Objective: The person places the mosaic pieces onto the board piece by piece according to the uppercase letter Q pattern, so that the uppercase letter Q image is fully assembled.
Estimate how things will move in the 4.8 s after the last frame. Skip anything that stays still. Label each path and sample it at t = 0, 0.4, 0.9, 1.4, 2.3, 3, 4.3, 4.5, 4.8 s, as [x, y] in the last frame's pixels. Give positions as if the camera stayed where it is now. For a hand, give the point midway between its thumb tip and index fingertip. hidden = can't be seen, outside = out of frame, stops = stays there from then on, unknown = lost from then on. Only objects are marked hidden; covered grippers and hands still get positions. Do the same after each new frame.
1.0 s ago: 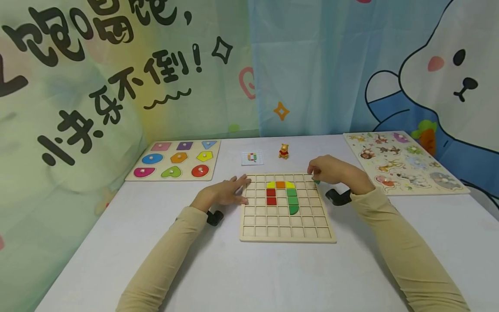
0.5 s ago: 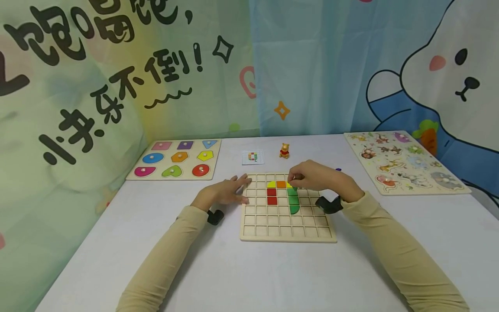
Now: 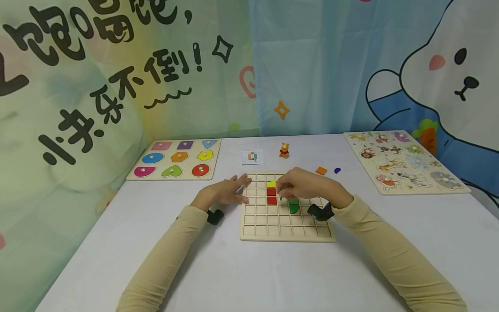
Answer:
green quarter-circle mosaic piece: [281, 198] [273, 210] [269, 204] [271, 207] stops
orange square mosaic piece: [321, 171] [321, 171] [321, 171] [321, 171] [321, 171] hidden [320, 171] [315, 172] [295, 187]
right hand: [285, 196] [276, 206] [273, 208] [272, 209] [281, 209] [318, 170] [323, 173] [316, 174] [304, 188]

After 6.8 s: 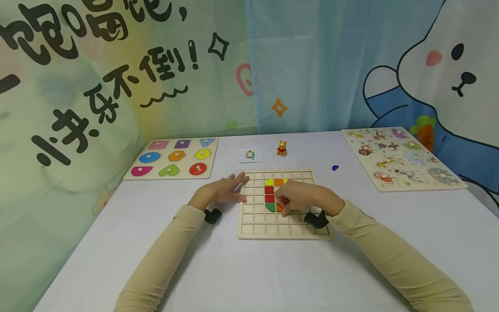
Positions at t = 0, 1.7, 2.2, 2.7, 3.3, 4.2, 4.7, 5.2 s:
small dark blue mosaic piece: [335, 168] hidden hidden [333, 174] [316, 180] [290, 213] stops
right hand: [290, 210] [330, 171] unknown

